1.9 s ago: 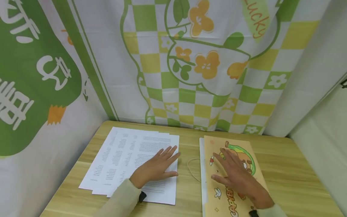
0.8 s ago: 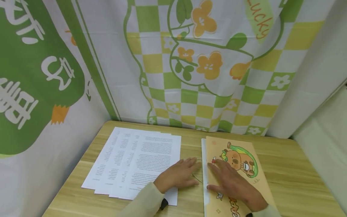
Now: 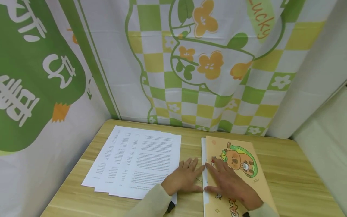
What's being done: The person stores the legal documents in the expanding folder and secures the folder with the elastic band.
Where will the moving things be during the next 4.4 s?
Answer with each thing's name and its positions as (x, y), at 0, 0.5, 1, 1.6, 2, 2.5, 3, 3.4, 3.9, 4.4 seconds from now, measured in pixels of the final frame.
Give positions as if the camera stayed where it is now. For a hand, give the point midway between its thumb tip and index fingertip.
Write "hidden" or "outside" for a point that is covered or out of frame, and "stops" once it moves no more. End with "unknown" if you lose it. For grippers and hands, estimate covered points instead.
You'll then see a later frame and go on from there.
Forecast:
right hand: (207, 174) (206, 175) (206, 176) (207, 177) (207, 177) (207, 177) (210, 181) (211, 178) (214, 175) (218, 171)

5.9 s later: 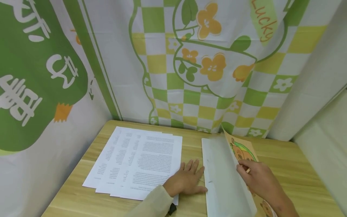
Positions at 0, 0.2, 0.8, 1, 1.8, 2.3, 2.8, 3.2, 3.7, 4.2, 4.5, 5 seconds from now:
left hand: (208, 177) (207, 178) (207, 175) (207, 175) (172, 165) (149, 162) (142, 163) (141, 166) (140, 167) (141, 165) (141, 164) (140, 161)
right hand: (238, 165) (240, 163) (247, 161) (247, 161) (247, 161) (245, 161) (245, 161) (246, 160) stops

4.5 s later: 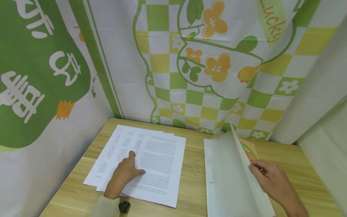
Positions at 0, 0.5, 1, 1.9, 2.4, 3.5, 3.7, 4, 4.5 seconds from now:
printed white document sheet: (157, 166) (157, 167) (158, 167) (163, 167) (168, 166) (175, 167) (176, 167) (180, 169) (187, 169)
left hand: (143, 163) (141, 161) (141, 160) (146, 159) (150, 158) (156, 157) (159, 157) (163, 158) (170, 157)

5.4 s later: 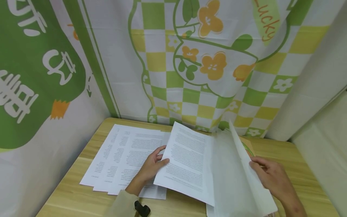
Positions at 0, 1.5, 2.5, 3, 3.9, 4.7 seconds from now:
printed white document sheet: (190, 163) (197, 166) (200, 167) (205, 168) (209, 169) (217, 171)
left hand: (171, 152) (179, 160) (182, 157) (188, 159) (190, 162) (198, 163)

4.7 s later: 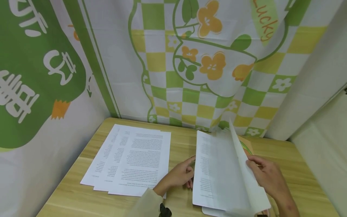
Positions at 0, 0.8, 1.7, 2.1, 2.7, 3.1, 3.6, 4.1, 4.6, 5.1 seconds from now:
printed white document sheet: (217, 170) (224, 171) (228, 172) stops
left hand: (198, 163) (207, 166) (210, 169) (211, 172) (212, 173) (211, 173) (203, 171) (171, 164) (137, 160) (133, 164)

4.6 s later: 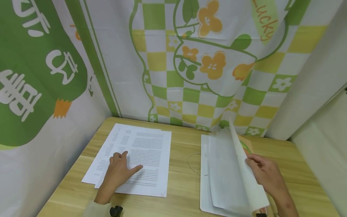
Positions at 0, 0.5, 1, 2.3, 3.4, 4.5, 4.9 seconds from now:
left hand: (138, 158) (134, 162) stops

